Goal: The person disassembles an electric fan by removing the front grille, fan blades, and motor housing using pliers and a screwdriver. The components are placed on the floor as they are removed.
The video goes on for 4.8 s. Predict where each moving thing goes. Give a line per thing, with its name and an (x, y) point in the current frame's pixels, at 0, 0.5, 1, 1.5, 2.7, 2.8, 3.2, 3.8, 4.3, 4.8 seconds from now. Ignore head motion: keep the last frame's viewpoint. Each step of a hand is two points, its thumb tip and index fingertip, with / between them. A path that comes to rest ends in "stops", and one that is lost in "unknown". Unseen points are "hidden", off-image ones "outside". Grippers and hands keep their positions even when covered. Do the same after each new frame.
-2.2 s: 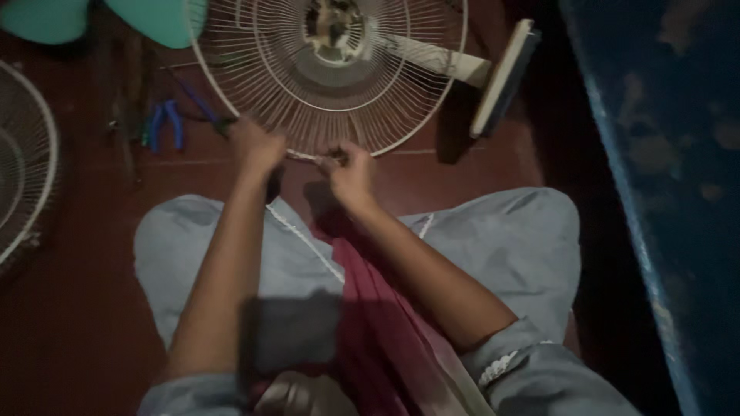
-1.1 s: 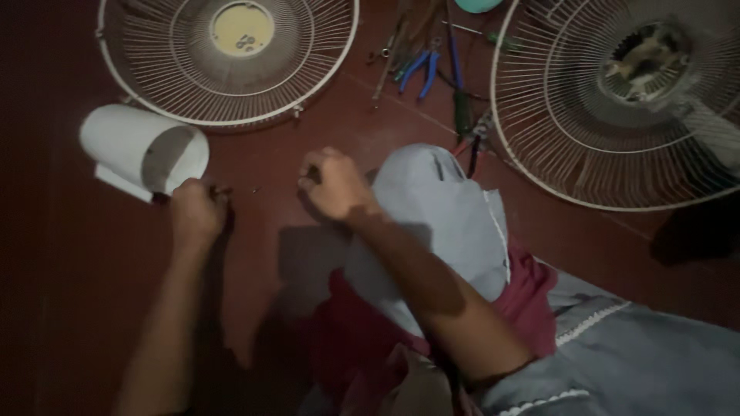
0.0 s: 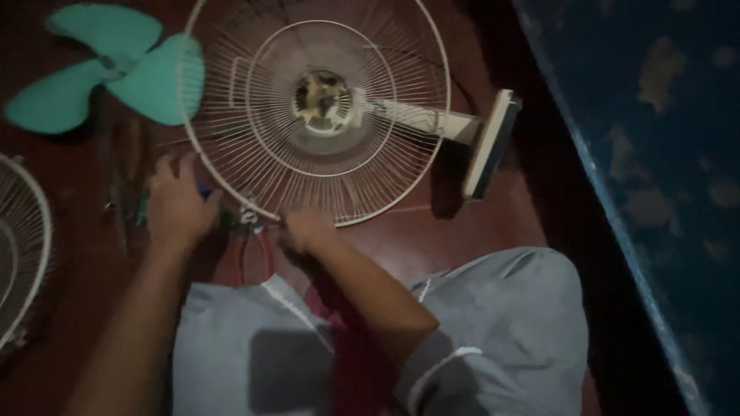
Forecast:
white table fan body with rear grille: (324, 104) (340, 113) (348, 117) (349, 117) (360, 109) (359, 105) (354, 119) (361, 118) (357, 114) (346, 131)
red-handled pliers: (252, 243) (252, 243) (252, 243) (252, 243) hidden hidden hidden (281, 256) (246, 207) (223, 162)
left hand: (220, 193)/(191, 149) (243, 181)/(226, 148) (249, 147)/(203, 118) (239, 138)/(233, 124) (291, 213)/(274, 204) (290, 210)/(275, 197) (274, 215)/(261, 202) (291, 207)/(275, 191) (244, 175)/(195, 164) (231, 153)/(181, 137)
right hand: (283, 242)/(289, 221) (314, 250)/(310, 235) (375, 258)/(372, 249) (342, 114)/(348, 105) (360, 140)/(365, 130) (360, 141)/(361, 129) (376, 163)/(377, 148) (369, 173)/(373, 161) (352, 171)/(357, 163) (237, 214)/(235, 189)

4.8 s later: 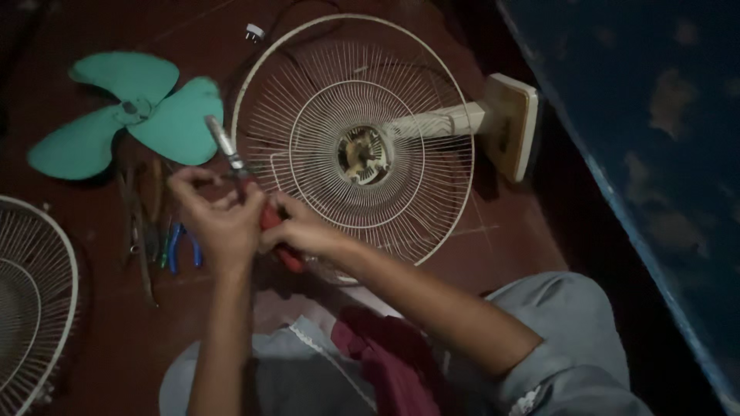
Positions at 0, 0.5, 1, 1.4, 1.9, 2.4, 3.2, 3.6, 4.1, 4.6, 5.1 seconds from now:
red-handled pliers: (251, 193) (396, 176) (387, 175) (390, 167) (390, 174) (388, 170) (391, 163) (384, 166) (386, 172) (389, 165) (376, 168)
left hand: (253, 183)/(206, 171) (275, 171)/(260, 164) (285, 179)/(270, 174) (280, 182)/(267, 175) (280, 183)/(266, 173) (281, 183)/(266, 173) (281, 183)/(265, 175) (281, 185)/(270, 176) (267, 179)/(269, 175) stops
right hand: (261, 241)/(257, 216) (412, 199)/(405, 193) (411, 187)/(400, 188) (420, 175)/(410, 179) (423, 177)/(400, 179) (423, 174)/(387, 168) (410, 173)/(401, 177) (397, 195)/(404, 194) (421, 182)/(410, 186) (415, 175)/(408, 177) (400, 201)/(400, 196)

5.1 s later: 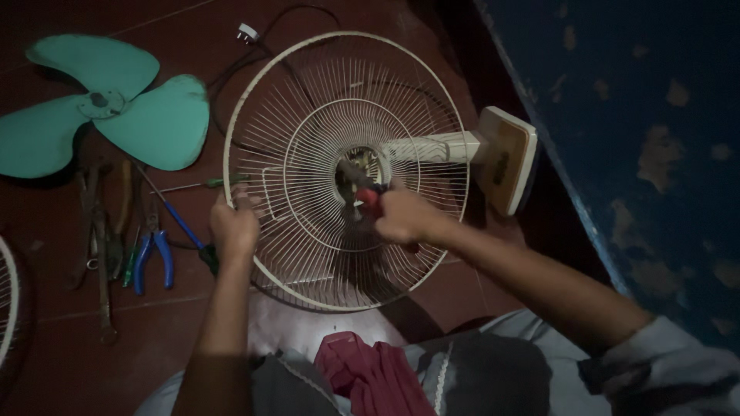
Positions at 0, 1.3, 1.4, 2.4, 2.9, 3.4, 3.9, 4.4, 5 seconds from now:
red-handled pliers: (369, 198) (382, 205) (382, 201) (380, 189) (376, 185) (374, 189) (374, 192) (384, 167) (389, 203)
left hand: (240, 192)/(244, 187) (240, 195)/(244, 189) (239, 194)/(243, 188) (240, 189)/(243, 188) (239, 192)/(242, 186) (237, 185)/(242, 181) (235, 181)/(236, 177) (233, 177)/(234, 173) (233, 178)/(233, 172)
right hand: (387, 228)/(386, 222) (411, 209)/(393, 211) (412, 198)/(391, 206) (409, 175)/(369, 191) (391, 184)/(360, 179) (375, 188)/(370, 193) (391, 214)/(401, 211) (399, 203)/(407, 173) (414, 222)/(392, 215)

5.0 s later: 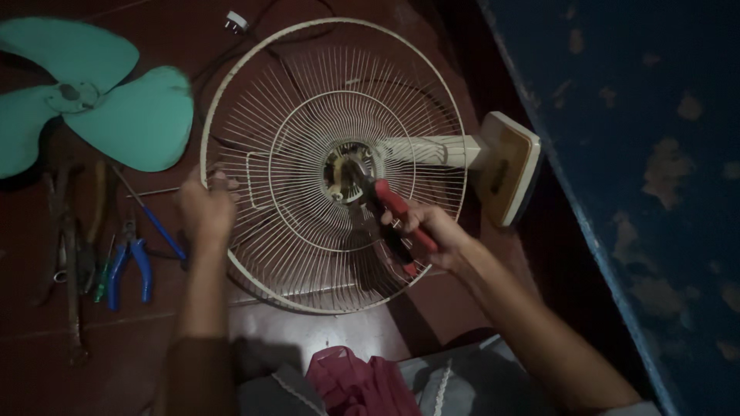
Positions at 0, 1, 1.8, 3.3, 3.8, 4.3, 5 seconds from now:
white table fan body with rear grille: (349, 171) (353, 167) (352, 169) (352, 176) (353, 174) (341, 180) (360, 160)
red-handled pliers: (384, 206) (371, 189) (371, 181) (447, 227) (441, 227) (432, 233) (492, 198)
left hand: (221, 174)/(221, 167) (221, 171)/(223, 163) (221, 170)/(223, 165) (220, 172)/(222, 168) (208, 163)/(224, 170) (221, 192)/(260, 191) (252, 177)/(284, 181)
right hand: (409, 226)/(387, 218) (414, 179)/(386, 193) (405, 166)/(382, 180) (433, 254)/(435, 247) (434, 256)/(447, 237) (424, 261)/(424, 244) (499, 233)/(483, 210)

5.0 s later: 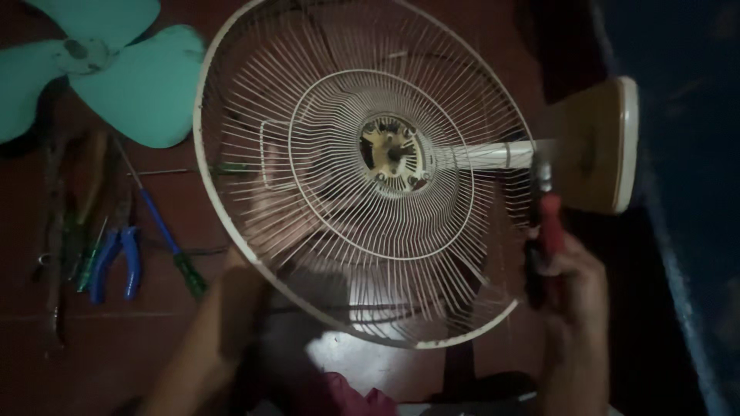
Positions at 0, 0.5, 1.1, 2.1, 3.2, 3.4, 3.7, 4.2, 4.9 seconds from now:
red-handled pliers: (546, 220) (465, 221) (485, 172) (442, 149) (428, 128) (437, 115) (421, 70) (409, 71) (413, 71)
left hand: (267, 165)/(303, 170) (286, 188)/(316, 194) (291, 184)/(319, 191) (259, 113)/(235, 69) (364, 135)/(341, 64) (400, 136)/(405, 104) (406, 95)/(407, 79) (397, 84)/(390, 75) (402, 88)/(394, 68)
right hand: (551, 264)/(533, 231) (467, 251)/(489, 227) (527, 207)/(489, 172) (498, 147)/(447, 146) (451, 107)/(457, 123) (452, 95)/(457, 115) (474, 25)/(473, 20) (482, 44)/(483, 7) (483, 49)/(483, 21)

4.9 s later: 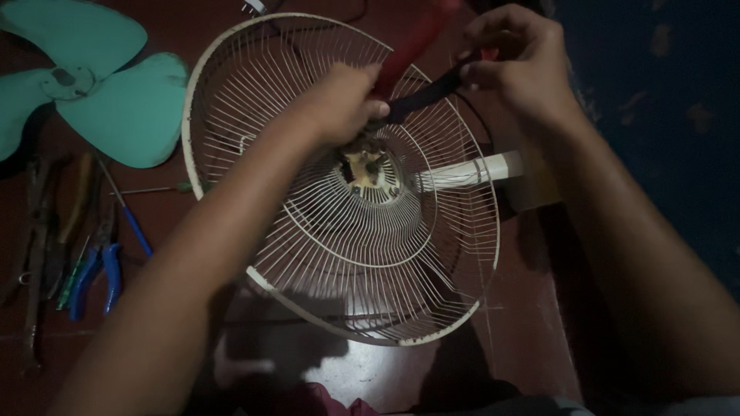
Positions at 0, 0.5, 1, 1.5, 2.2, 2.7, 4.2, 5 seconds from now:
white table fan body with rear grille: (370, 172) (370, 172) (370, 172) (375, 182) (374, 183) (369, 182) (366, 182) (370, 199)
red-handled pliers: (400, 89) (403, 89) (394, 96) (401, 108) (414, 102) (406, 99) (405, 96) (385, 121)
left hand: (388, 107)/(381, 86) (390, 106)/(383, 83) (367, 117)/(374, 89) (246, 183)/(208, 126) (238, 184)/(202, 121) (233, 181)/(201, 121) (238, 177)/(203, 111) (399, 164)/(366, 69)
right hand: (471, 66)/(470, 37) (458, 31)/(470, 27) (415, 31)/(525, 13) (432, 46)/(522, 12) (431, 81)/outside (426, 98)/outside (465, 97)/outside (419, 128)/(409, 34)

